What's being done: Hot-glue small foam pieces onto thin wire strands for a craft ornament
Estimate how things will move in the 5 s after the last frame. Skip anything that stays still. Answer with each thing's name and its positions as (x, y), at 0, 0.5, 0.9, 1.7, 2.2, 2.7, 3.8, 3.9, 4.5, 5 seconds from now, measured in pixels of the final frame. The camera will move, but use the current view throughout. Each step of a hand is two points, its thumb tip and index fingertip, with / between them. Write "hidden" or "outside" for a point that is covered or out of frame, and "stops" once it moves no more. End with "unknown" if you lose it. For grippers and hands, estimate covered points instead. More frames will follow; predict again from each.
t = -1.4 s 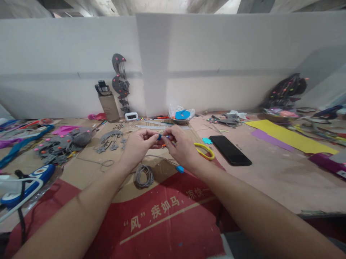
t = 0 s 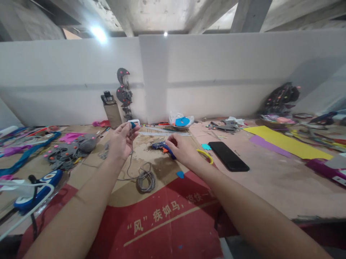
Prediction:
small blue foam piece: (133, 125) (146, 130) (143, 130) stops
blue hot glue gun: (163, 147) (167, 134) (169, 127) (164, 132) stops
left hand: (130, 124)/(131, 123) (144, 129)/(144, 129) (143, 128)/(141, 127) stops
right hand: (166, 142)/(167, 144) (171, 145)/(170, 142) (168, 141)/(168, 130) (164, 143)/(163, 135) stops

